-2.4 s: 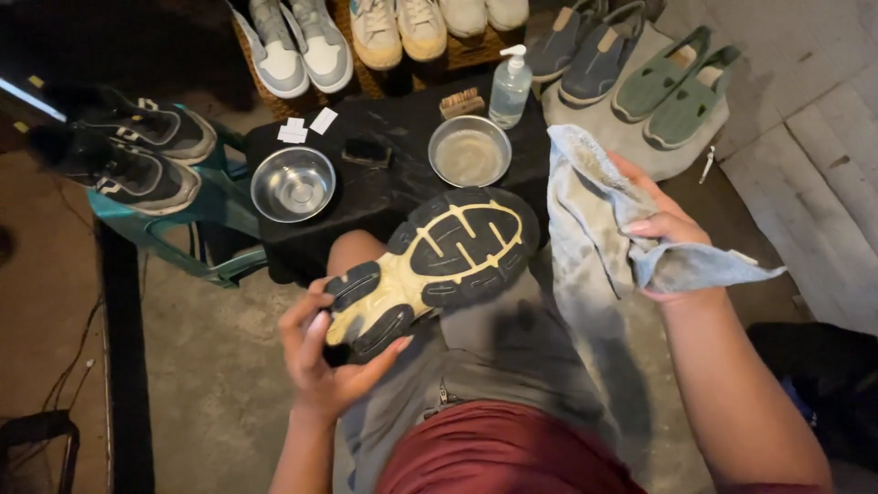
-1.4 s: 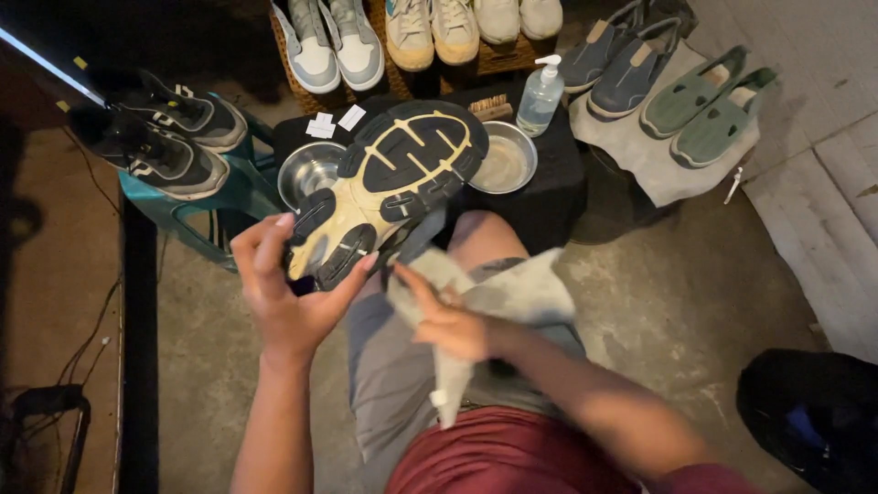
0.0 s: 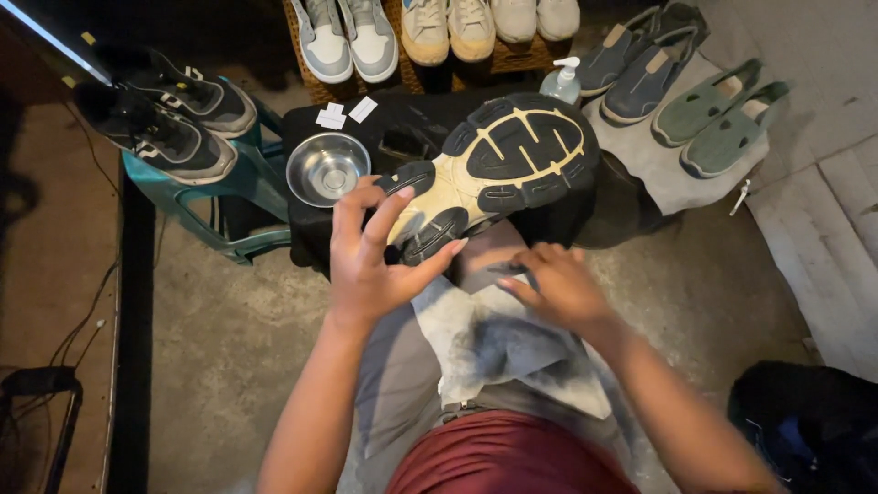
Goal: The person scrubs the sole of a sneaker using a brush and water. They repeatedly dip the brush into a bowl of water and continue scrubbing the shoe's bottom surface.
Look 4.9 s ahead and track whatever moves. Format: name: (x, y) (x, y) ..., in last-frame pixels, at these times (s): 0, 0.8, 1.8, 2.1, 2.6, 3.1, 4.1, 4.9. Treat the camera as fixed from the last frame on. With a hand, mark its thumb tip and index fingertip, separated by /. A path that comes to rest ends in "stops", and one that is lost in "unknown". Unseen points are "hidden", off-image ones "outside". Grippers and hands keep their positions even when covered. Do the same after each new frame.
sneaker with black and cream sole: (480, 176) (484, 200) (440, 195) (451, 222) (444, 211) (416, 170) (453, 122) (455, 122)
stained white cloth: (501, 343) (502, 317) (507, 304) (484, 326) (487, 324) (490, 325) (505, 326) (491, 317)
left hand: (454, 236)/(408, 189) (455, 254)/(415, 201) (428, 234)/(380, 178) (439, 261)/(414, 181) (436, 252)/(388, 167) (430, 218)/(373, 171) (466, 163)/(443, 128) (487, 172)/(455, 135)
right hand: (502, 284)/(513, 268) (487, 242)/(492, 249) (442, 349)/(432, 310) (495, 276)/(500, 266) (495, 241)/(519, 247) (494, 264)/(510, 257) (495, 275)/(511, 269) (504, 244)/(525, 217)

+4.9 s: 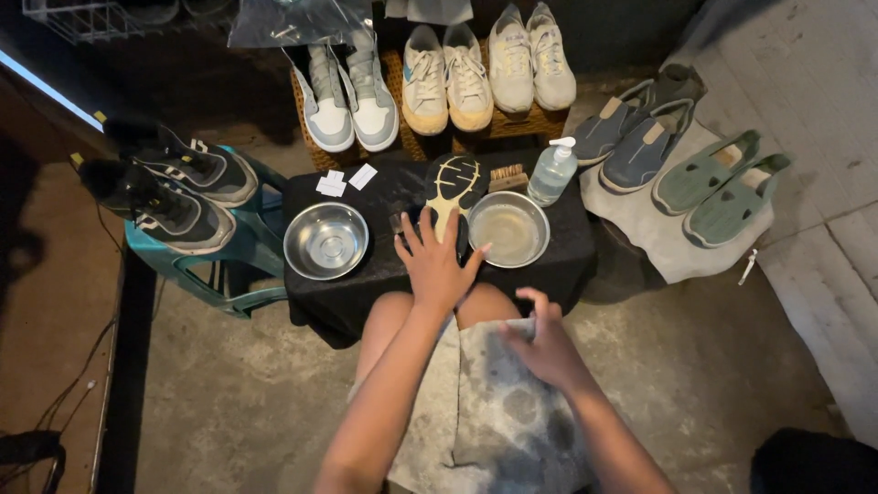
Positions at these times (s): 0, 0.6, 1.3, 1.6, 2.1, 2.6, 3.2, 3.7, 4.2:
stained white cloth: (487, 409) (485, 406) (450, 394) (446, 416) (458, 393) (454, 381) (441, 396) (433, 401) (440, 375)
left hand: (482, 254)/(450, 217) (416, 325)/(405, 308) (362, 367)/(348, 356) (362, 425)/(342, 413) (405, 303)/(397, 278) (405, 348)/(400, 347) (392, 419)/(388, 356) (395, 334)/(364, 301) (466, 269)/(403, 225)
right hand: (500, 330)/(522, 299) (545, 306)/(547, 292) (545, 355)/(562, 322) (541, 400)/(566, 342) (508, 300)/(508, 280) (499, 336)/(499, 314) (459, 445)/(453, 344) (465, 302)/(466, 266) (425, 339)/(450, 313)

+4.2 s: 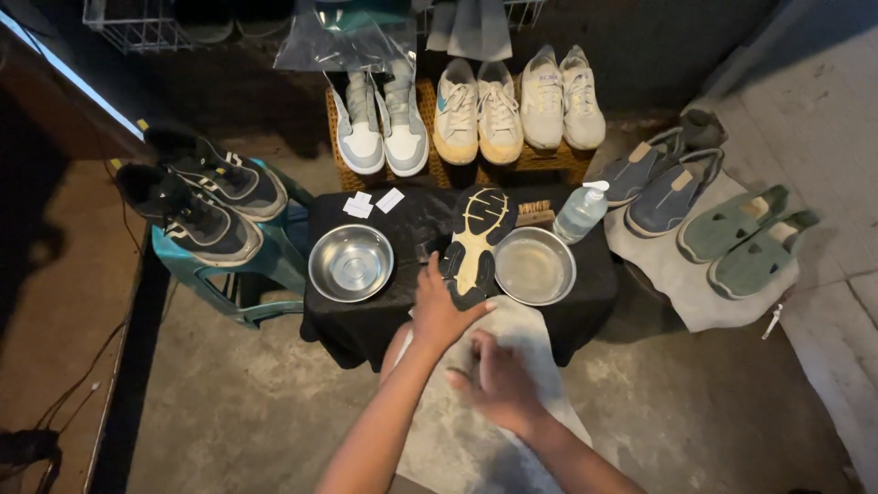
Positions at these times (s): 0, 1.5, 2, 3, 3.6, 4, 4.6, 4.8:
sneaker with black and cream sole: (477, 247) (480, 244) (469, 233) (449, 385) (465, 380) (455, 386) stops
dark-bristled scrub brush: (427, 247) (427, 247) (427, 247) (427, 247) (427, 247) (427, 247) (523, 233) (533, 244)
left hand: (494, 304)/(432, 254) (509, 302)/(444, 251) (481, 286)/(438, 262) (412, 476)/(392, 380) (459, 449)/(417, 338) (458, 464)/(406, 337) (420, 456)/(410, 366) (418, 452)/(397, 367)
right hand: (449, 374)/(472, 347) (471, 385)/(481, 381) (474, 362)/(486, 365) (550, 332)/(549, 320) (480, 284)/(515, 223) (443, 249)/(391, 223) (511, 233)/(529, 222) (523, 263)/(541, 240)

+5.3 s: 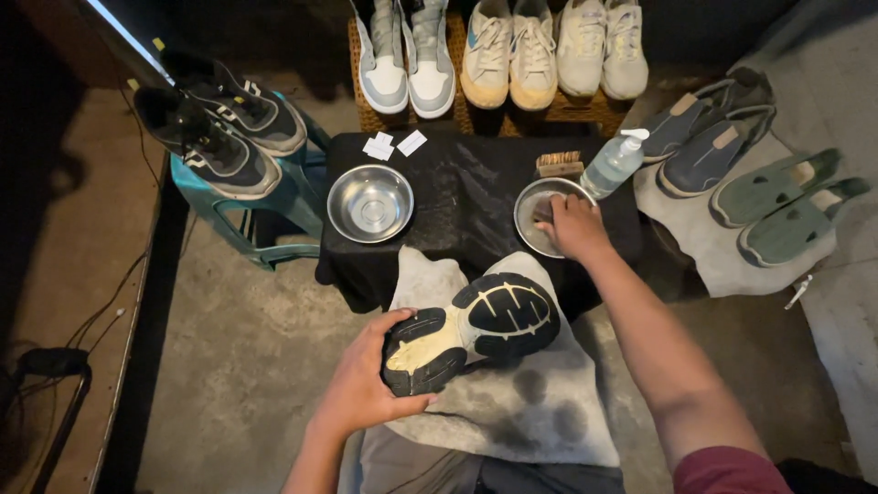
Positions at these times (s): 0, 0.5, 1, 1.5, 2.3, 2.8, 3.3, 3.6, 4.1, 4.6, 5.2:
sneaker with black and cream sole: (466, 332) (472, 330) (481, 329) (477, 337) (466, 337) (465, 337) (465, 333) (465, 337) (458, 340) stops
dark-bristled scrub brush: (556, 213) (554, 200) (565, 198) (556, 190) (570, 184) (578, 192) (573, 194) (585, 194) (553, 233) (441, 319) (414, 337)
left hand: (433, 399)/(408, 313) (439, 396)/(423, 313) (472, 372)/(430, 315) (431, 325)/(419, 298) (402, 327)/(390, 282) (405, 334)/(398, 284) (401, 338)/(379, 274) (392, 344)/(362, 277) (354, 375)/(369, 286) (318, 338)/(369, 293) (308, 356)/(371, 284)
right hand: (538, 224)/(554, 202) (542, 211)/(559, 189) (551, 205)/(570, 190) (541, 201)/(566, 171) (556, 196)/(585, 170) (566, 196)/(595, 178) (562, 200)/(588, 181) (574, 196)/(605, 183) (565, 213)/(568, 205) (413, 354)/(428, 310) (390, 356)/(399, 326)

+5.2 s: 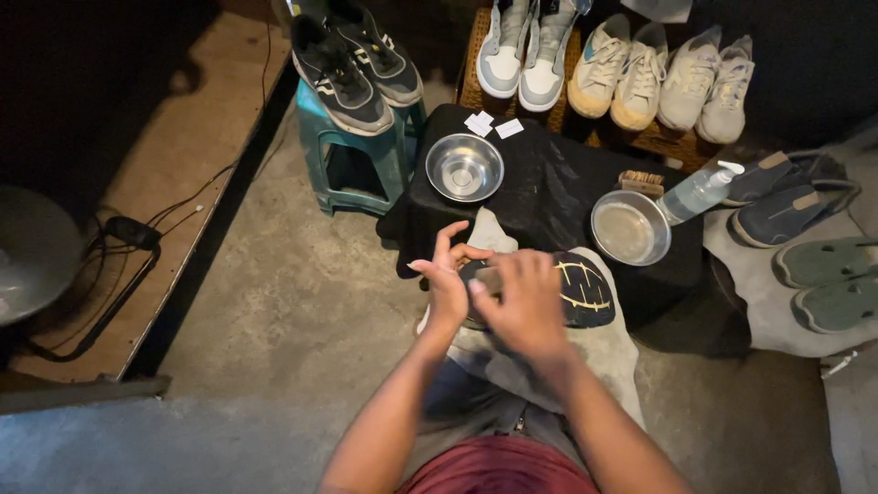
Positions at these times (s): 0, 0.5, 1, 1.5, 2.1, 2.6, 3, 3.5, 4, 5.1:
dark-bristled scrub brush: (494, 280) (486, 281) (532, 273) (511, 282) (527, 284) (527, 280) (537, 280) (517, 283) (495, 295) (488, 299)
left hand: (410, 263)/(467, 224) (400, 276)/(459, 226) (480, 307)/(461, 251) (460, 326)/(457, 243) (479, 341)/(481, 240) (471, 350)/(452, 235) (468, 352)/(451, 238) (468, 359)/(450, 247) (469, 365)/(453, 247) (462, 371)/(449, 247)
right hand: (474, 286)/(489, 264) (464, 290)/(492, 274) (506, 280)/(531, 266) (492, 282)/(508, 270) (510, 281)/(524, 273) (508, 279)/(525, 269) (517, 277)/(534, 268) (496, 281)/(514, 273) (469, 297)/(491, 283) (463, 302)/(486, 287)

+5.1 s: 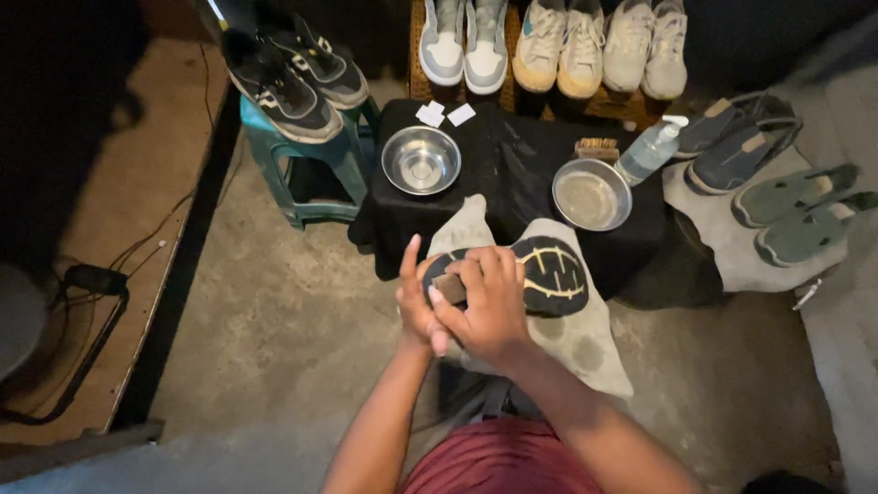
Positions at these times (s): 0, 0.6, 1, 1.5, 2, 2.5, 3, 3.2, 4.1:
dark-bristled scrub brush: (456, 287) (508, 269) (504, 269) (495, 277) (479, 280) (451, 285) (471, 277) (476, 277) (548, 283)
left hand: (438, 361)/(409, 241) (434, 354)/(407, 243) (431, 346)/(404, 243) (434, 353)/(418, 247) (441, 355)/(422, 247) (430, 345)/(413, 247) (428, 305)/(440, 246) (425, 242)/(448, 256) (431, 235)/(462, 254)
right hand: (431, 294)/(452, 275) (484, 275)/(507, 262) (482, 278)/(499, 263) (473, 276)/(491, 268) (462, 280)/(479, 265) (430, 285)/(448, 273) (456, 279)/(477, 265) (454, 282)/(479, 264) (529, 286)/(552, 277)

